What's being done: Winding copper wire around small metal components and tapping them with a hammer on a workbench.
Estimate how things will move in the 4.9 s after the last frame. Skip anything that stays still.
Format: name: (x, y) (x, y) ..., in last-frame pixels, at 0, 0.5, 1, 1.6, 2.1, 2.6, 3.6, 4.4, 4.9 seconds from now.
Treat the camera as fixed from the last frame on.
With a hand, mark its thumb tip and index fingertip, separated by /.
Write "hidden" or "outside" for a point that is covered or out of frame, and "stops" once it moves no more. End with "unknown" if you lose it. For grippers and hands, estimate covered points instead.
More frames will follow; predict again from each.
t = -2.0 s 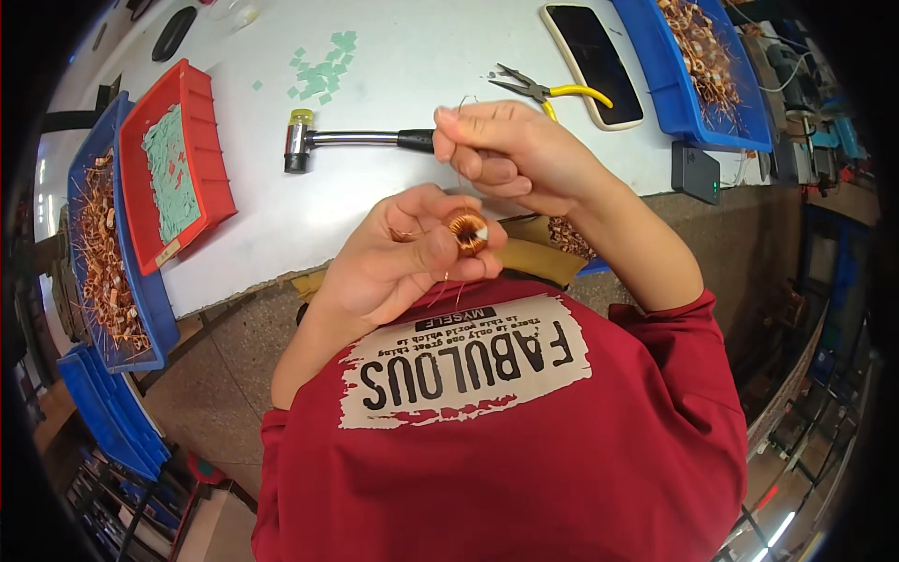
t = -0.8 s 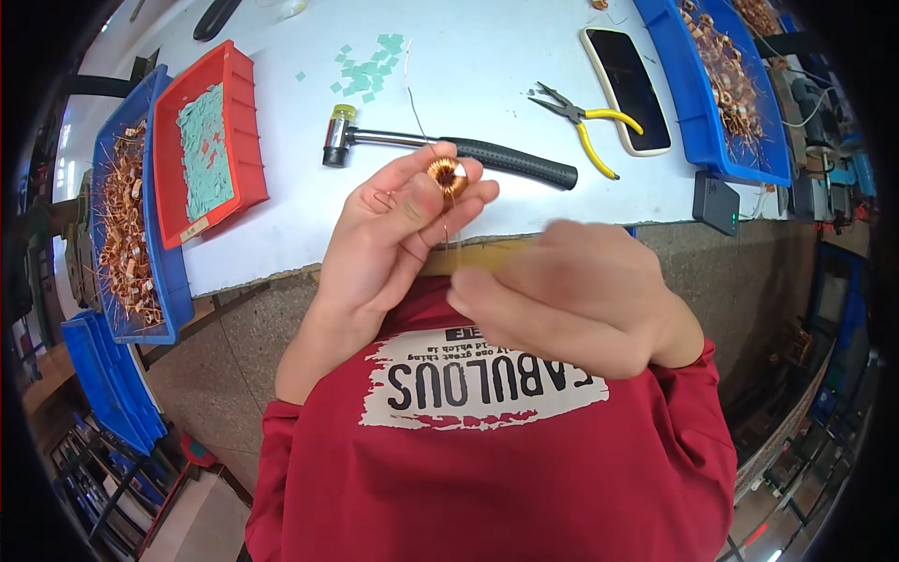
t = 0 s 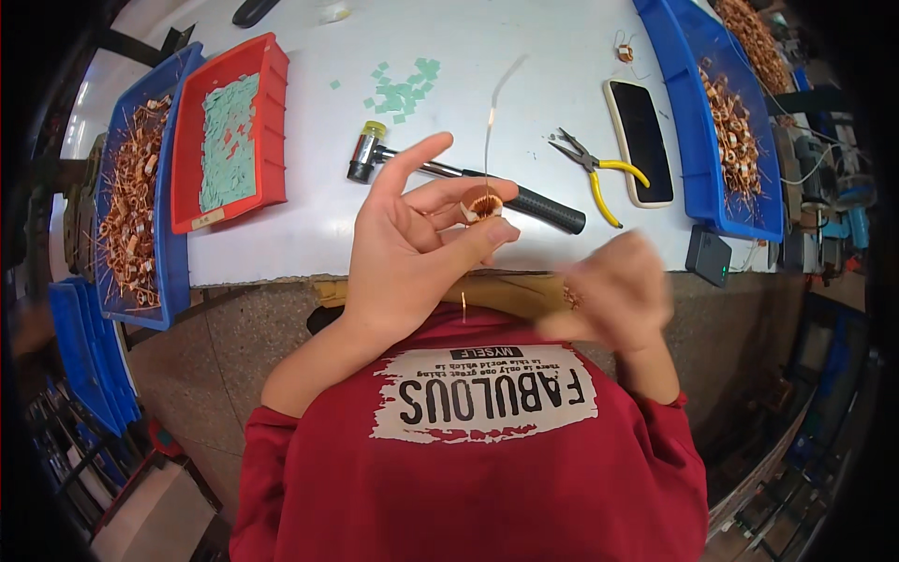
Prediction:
copper-wound toroidal coil: (483, 209) (483, 221) (462, 230) (513, 233) (506, 233) (454, 168) (398, 155) (482, 213) (450, 210)
left hand: (492, 219)/(468, 143) (514, 221)/(439, 94) (497, 226)/(421, 105) (501, 248)/(507, 153) (513, 251)/(506, 205) (458, 163)/(458, 120) (380, 141)/(403, 123) (485, 220)/(483, 158) (464, 221)/(477, 211)
right hand: (557, 290)/(558, 272) (417, 92)/(437, 113) (429, 157)/(454, 171) (516, 109)/(517, 136) (557, 134)/(553, 151) (561, 142)/(549, 127) (473, 212)/(460, 199) (498, 156)/(479, 169) (475, 186)/(471, 199)

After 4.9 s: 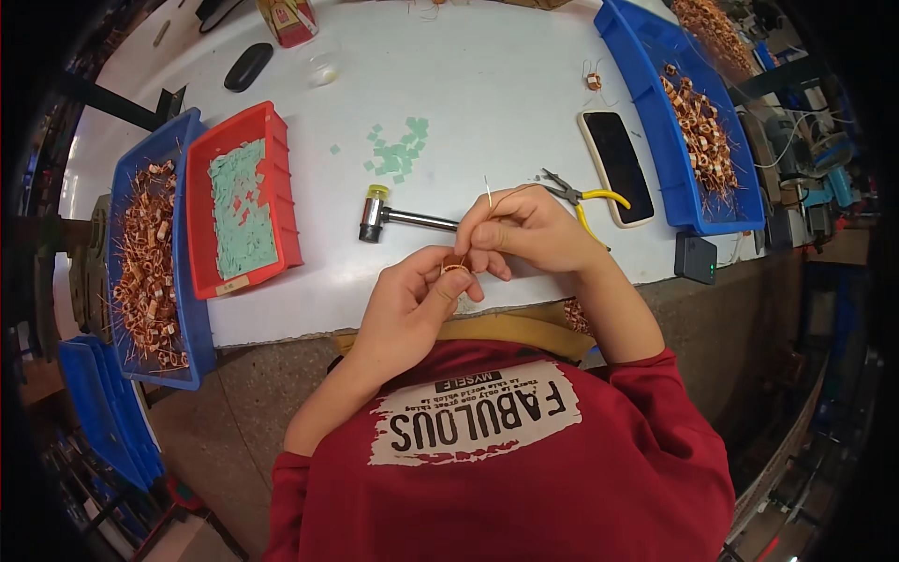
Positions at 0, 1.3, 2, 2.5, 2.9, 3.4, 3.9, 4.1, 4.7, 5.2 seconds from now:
copper-wound toroidal coil: (455, 266) (407, 283) (428, 283) (439, 289) (439, 290) (431, 276) (440, 298) (433, 286) (404, 295) (407, 292)
small green square spacer: hidden (419, 131) (479, 307) (437, 300) (437, 300) (441, 286) hidden hidden hidden hidden
left hand: (468, 273)/(478, 262) (409, 287)/(431, 291) (422, 304)/(449, 282) (427, 317)/(451, 289) (427, 320)/(448, 291) (437, 313)/(442, 274) (437, 320)/(442, 291) (431, 312)/(440, 287) (407, 307)/(420, 294) (413, 302)/(425, 291)
right hand: (474, 243)/(473, 255) (434, 124)/(428, 118) (471, 305)/(471, 286) (449, 313)/(443, 303) (450, 314)/(437, 296) (513, 271)/(513, 247) (508, 263)/(502, 237) (503, 240)/(495, 214) (493, 244)/(488, 216) (494, 244)/(490, 216)

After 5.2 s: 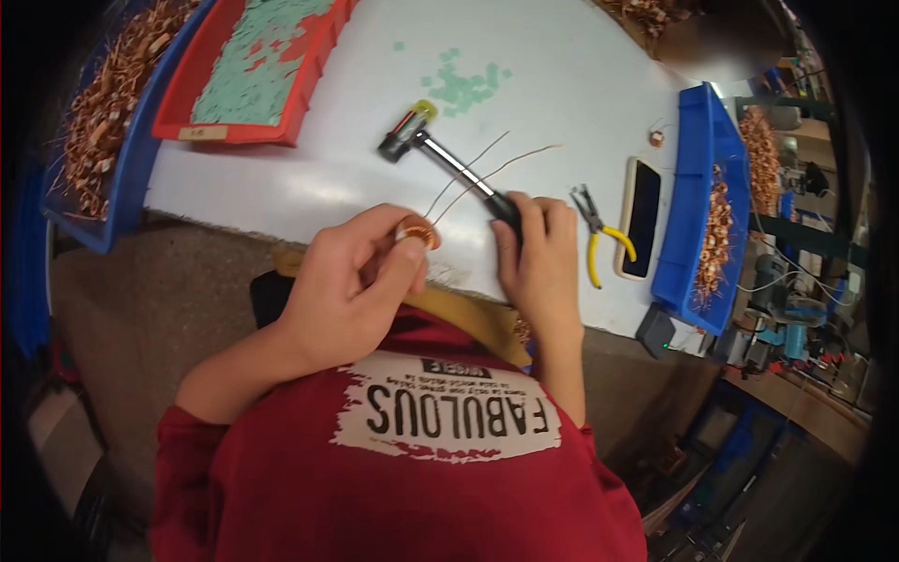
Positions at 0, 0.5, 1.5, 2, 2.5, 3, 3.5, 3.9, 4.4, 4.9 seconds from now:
copper-wound toroidal coil: (414, 233) (445, 220) (584, 250) hidden hidden hidden hidden hidden hidden hidden
copper-wound toroidal coil: (656, 136) (656, 136) (656, 136) (656, 136) (656, 136) (656, 136) (648, 106) (542, 191) (523, 269) (507, 253)
left hand: (416, 249)/(436, 242) (415, 202)/(469, 198) (441, 191)/(432, 153) (431, 213)/(444, 181) (428, 222)/(443, 201) (434, 228)/(449, 211) (445, 201)/(457, 175) (534, 200)/(549, 155) (520, 272)/(542, 239) (512, 267)/(531, 236)
right hand: (502, 226)/(515, 198) (512, 254)/(531, 222) (586, 261)/(598, 239) (802, 305)/(812, 301) (840, 328)/(844, 329) (691, 148)/(695, 154) (646, 110)/(666, 116) (560, 225)/(580, 213) (596, 207)/(577, 201) (606, 303)/(584, 310)

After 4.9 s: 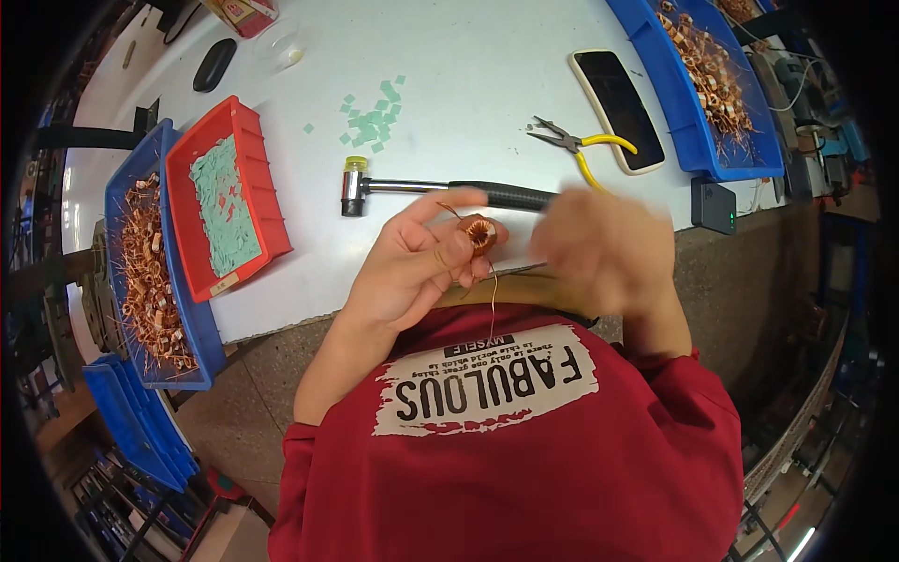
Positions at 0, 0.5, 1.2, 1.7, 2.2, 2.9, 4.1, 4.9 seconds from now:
copper-wound toroidal coil: (478, 233) (481, 259) (436, 227) (431, 234) (420, 220) (459, 256) (393, 184) (378, 190)
left hand: (476, 248)/(492, 205) (459, 267)/(492, 234) (420, 233)/(440, 197) (416, 243)/(433, 200) (438, 225)/(388, 163) (473, 268)/(439, 196) (379, 183)/(389, 156) (372, 189)/(358, 160)
right hand: (555, 240)/(541, 257) (466, 146)/(462, 186) (482, 285)/(480, 271) (476, 292)/(473, 292) (497, 225)/(490, 223) (456, 216)/(450, 215) (412, 259)/(400, 249) (439, 241)/(428, 236)

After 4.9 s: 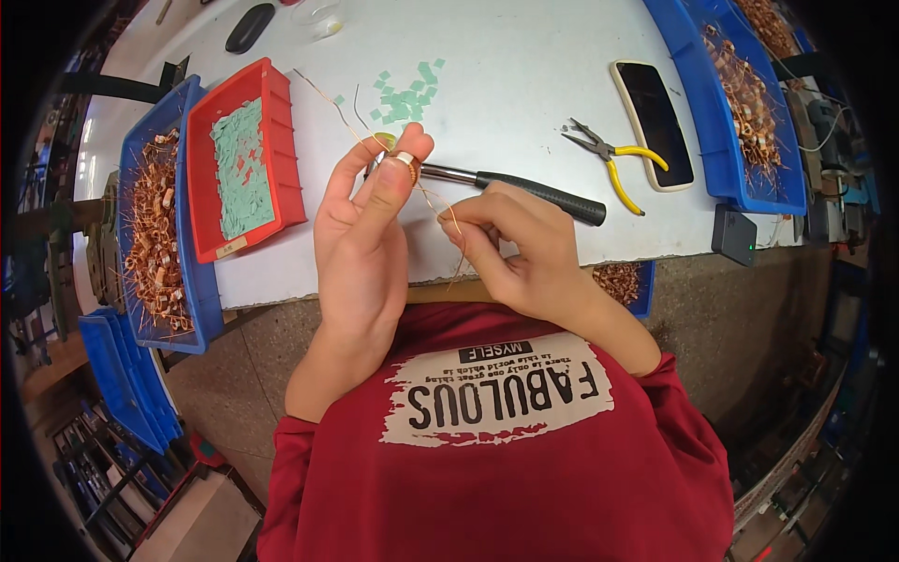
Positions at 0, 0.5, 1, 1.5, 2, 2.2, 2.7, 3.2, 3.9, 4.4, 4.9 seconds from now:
copper-wound toroidal coil: (406, 167) (474, 203) (464, 220) (394, 227) (381, 206) (377, 202) (391, 194) (415, 203) (438, 213) (430, 220) (442, 224)
left hand: (400, 165)/(388, 135) (474, 205)/(456, 144) (465, 226)/(481, 229) (390, 225)/(412, 235) (384, 206)/(408, 214) (378, 203)/(405, 206) (392, 197)/(418, 190) (410, 225)/(445, 210) (422, 247)/(456, 205) (426, 262)/(446, 218) (430, 262)/(456, 226)
right hand: (461, 229)/(451, 222) (489, 155)/(478, 164) (480, 158)/(476, 186) (466, 52)/(458, 49) (445, 64)/(440, 61) (455, 63)/(450, 59) (490, 65)/(480, 67) (490, 205)/(459, 204) (447, 246)/(429, 228) (450, 256)/(428, 233) (463, 251)/(446, 231)

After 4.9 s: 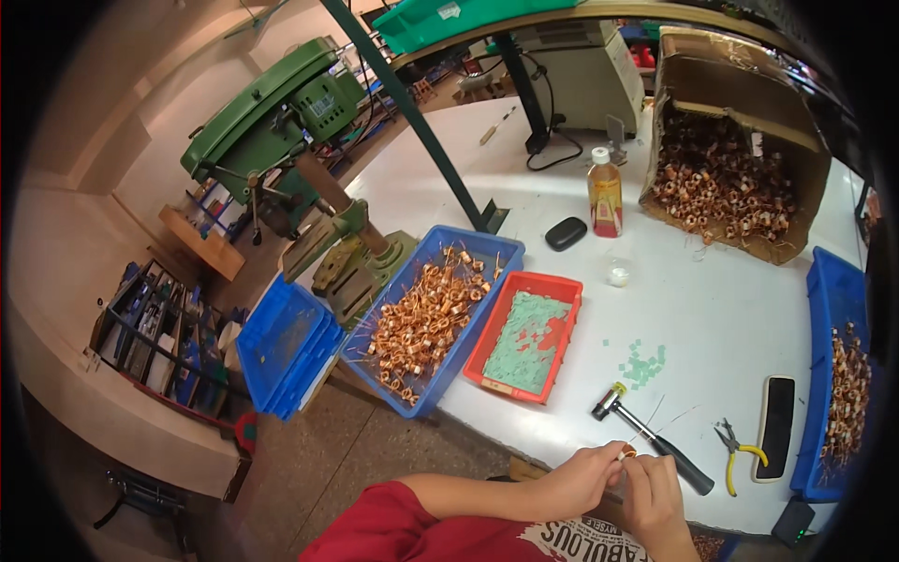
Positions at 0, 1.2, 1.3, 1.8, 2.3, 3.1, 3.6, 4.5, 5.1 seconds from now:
copper-wound toroidal coil: (627, 454) (585, 445) (576, 445) (556, 468) (571, 464) stops
black-handled mallet with yellow tip: (652, 437) (721, 428) (697, 459) (662, 465) (654, 464) (647, 468) (641, 470) (676, 498) (641, 471)
small green square spacer: hidden hidden hidden (556, 467) (572, 464) (576, 459) (576, 459) (577, 459) hidden
left hand: (604, 472)/(631, 459) (579, 442)/(588, 458) (571, 442)/(583, 457) (547, 477)/(553, 476) (565, 476)/(565, 473) (565, 479)/(574, 468) (560, 484)/(574, 467) (563, 482)/(576, 467) (564, 480)/(571, 471)
right hand: (627, 474)/(630, 458) (718, 432)/(713, 436) (693, 468)/(687, 473) (652, 505)/(664, 485) (651, 504)/(654, 491) (655, 495)/(659, 492) (650, 493)/(655, 489) (659, 507)/(669, 514) (652, 493)/(657, 485)

